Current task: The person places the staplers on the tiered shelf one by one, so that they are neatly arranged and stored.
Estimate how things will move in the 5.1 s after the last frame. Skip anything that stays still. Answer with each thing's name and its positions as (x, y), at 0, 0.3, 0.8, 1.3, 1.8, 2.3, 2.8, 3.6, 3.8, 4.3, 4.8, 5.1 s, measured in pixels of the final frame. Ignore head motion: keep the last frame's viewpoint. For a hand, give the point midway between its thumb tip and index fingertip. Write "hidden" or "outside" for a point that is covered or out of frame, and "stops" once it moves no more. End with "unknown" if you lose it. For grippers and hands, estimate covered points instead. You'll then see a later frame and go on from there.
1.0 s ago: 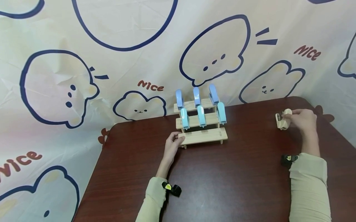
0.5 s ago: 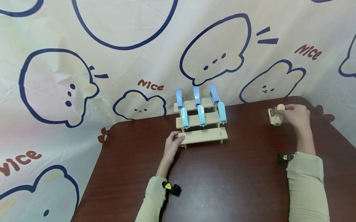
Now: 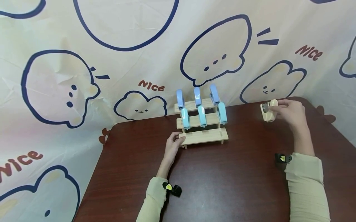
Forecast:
cream stapler: (269, 112) (268, 109) (268, 107) (263, 106) (260, 106) (257, 106) (252, 107) (245, 109) (243, 110) (237, 112) (230, 116) (225, 119)
right hand: (269, 105) (268, 102) (268, 99) (264, 98) (260, 98) (257, 97) (252, 98) (244, 101) (242, 102) (236, 105) (227, 110) (222, 113)

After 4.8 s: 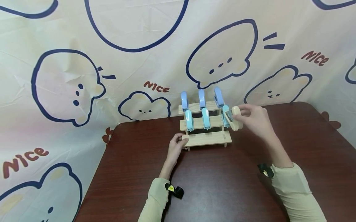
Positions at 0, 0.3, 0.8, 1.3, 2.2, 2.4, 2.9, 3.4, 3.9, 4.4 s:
cream stapler: (234, 119) (230, 121) (225, 128) (223, 134) (220, 135) (220, 134) (220, 134) (221, 135) (221, 135) hidden
right hand: (231, 112) (226, 115) (221, 121) (217, 126) stops

